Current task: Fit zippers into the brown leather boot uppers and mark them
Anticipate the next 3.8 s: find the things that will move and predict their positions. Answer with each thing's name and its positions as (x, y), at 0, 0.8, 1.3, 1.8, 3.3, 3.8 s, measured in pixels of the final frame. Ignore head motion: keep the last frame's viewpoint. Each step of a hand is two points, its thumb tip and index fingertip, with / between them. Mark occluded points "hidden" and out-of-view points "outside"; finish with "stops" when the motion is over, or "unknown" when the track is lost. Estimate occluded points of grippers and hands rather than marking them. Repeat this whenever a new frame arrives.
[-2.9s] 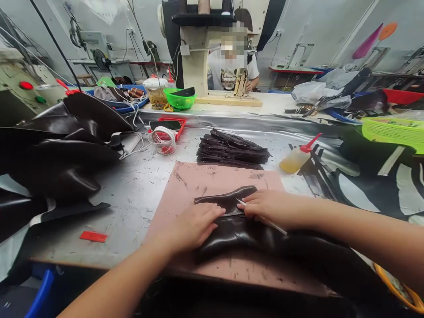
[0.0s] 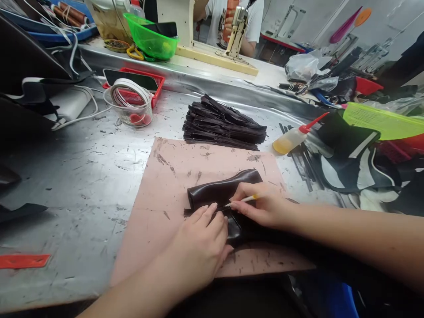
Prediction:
white and yellow marking pen: (244, 201) (246, 199) (245, 201) (250, 196) (254, 196) (256, 194)
right hand: (233, 203)/(235, 206) (232, 202)/(234, 207) (233, 204)/(236, 210) (237, 198)/(241, 205) (241, 196)/(249, 204) (242, 195)/(249, 202)

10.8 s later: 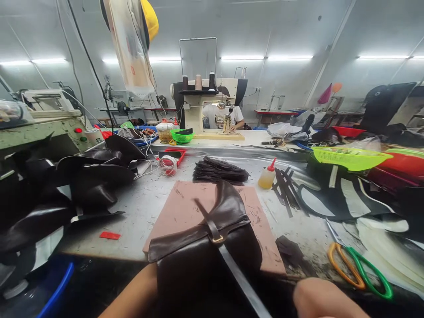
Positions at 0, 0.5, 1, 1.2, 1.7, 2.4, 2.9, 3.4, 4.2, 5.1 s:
brown leather boot upper with long strap: hidden (229, 214) (245, 139) stops
dark brown zipper: hidden hidden hidden hidden (212, 180) (238, 188) (228, 215) (227, 239) (225, 244) (234, 238)
dark brown zipper: hidden hidden hidden hidden hidden (238, 183) (225, 209) (324, 176) hidden hidden

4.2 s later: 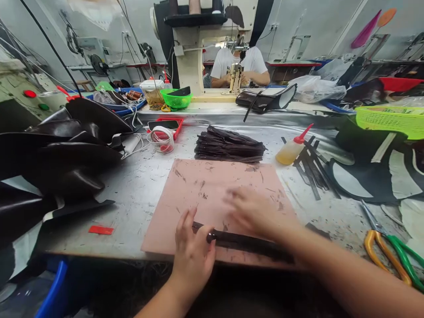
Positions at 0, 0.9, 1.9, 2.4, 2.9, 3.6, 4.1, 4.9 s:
brown leather boot upper with gold buckle: hidden hidden (17, 186) outside hidden (263, 152) (241, 145) (234, 154)
dark brown zipper: (242, 243) (252, 233) (237, 232) (232, 231) stops
left hand: (207, 238)/(213, 229) (215, 234)/(211, 244) (131, 222)/(128, 225) outside unknown
right hand: (230, 209)/(221, 197) (246, 259)/(238, 236) unknown

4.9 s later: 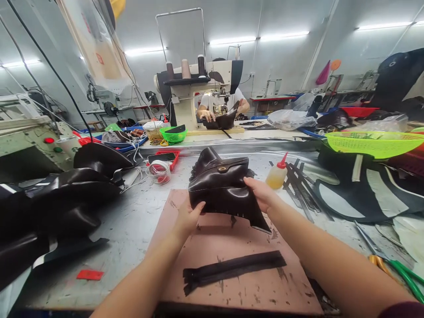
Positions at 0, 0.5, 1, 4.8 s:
brown leather boot upper with gold buckle: (222, 187) (223, 180) (223, 184) (222, 218)
left hand: (207, 202)/(201, 190) (208, 194)/(201, 185) (203, 199)/(194, 190) outside/(234, 282)
right hand: (239, 178)/(240, 181) (246, 195)/(244, 190) (229, 193)/(226, 206) (249, 249)/(247, 228)

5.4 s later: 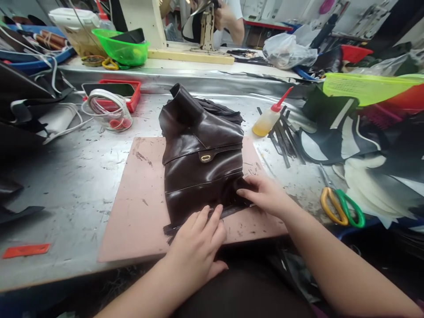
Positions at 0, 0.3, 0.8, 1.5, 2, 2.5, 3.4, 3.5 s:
brown leather boot upper with gold buckle: (202, 165) (201, 164) (201, 162) (199, 157) (200, 157) (198, 157) stops
dark brown zipper: (227, 211) (229, 208) (230, 207) (244, 201) (255, 196) (244, 195) (169, 221) (168, 222)
scissors with orange and green handles: (336, 199) (336, 199) (336, 199) (336, 199) (346, 197) (285, 250) (337, 223) (332, 203)
left hand: (228, 267)/(221, 226) (237, 257)/(233, 217) (247, 255)/(239, 218) (250, 235)/(249, 203) (253, 239)/(243, 204) (252, 238)/(245, 202) (248, 227)/(245, 199) (249, 230)/(247, 200)
right hand: (239, 189)/(240, 192) (239, 192)/(241, 194) (243, 193)/(242, 184) (266, 208)/(257, 209) (340, 211)/(351, 191) (267, 236)/(261, 237) (325, 217)/(332, 209) (340, 209)/(343, 199)

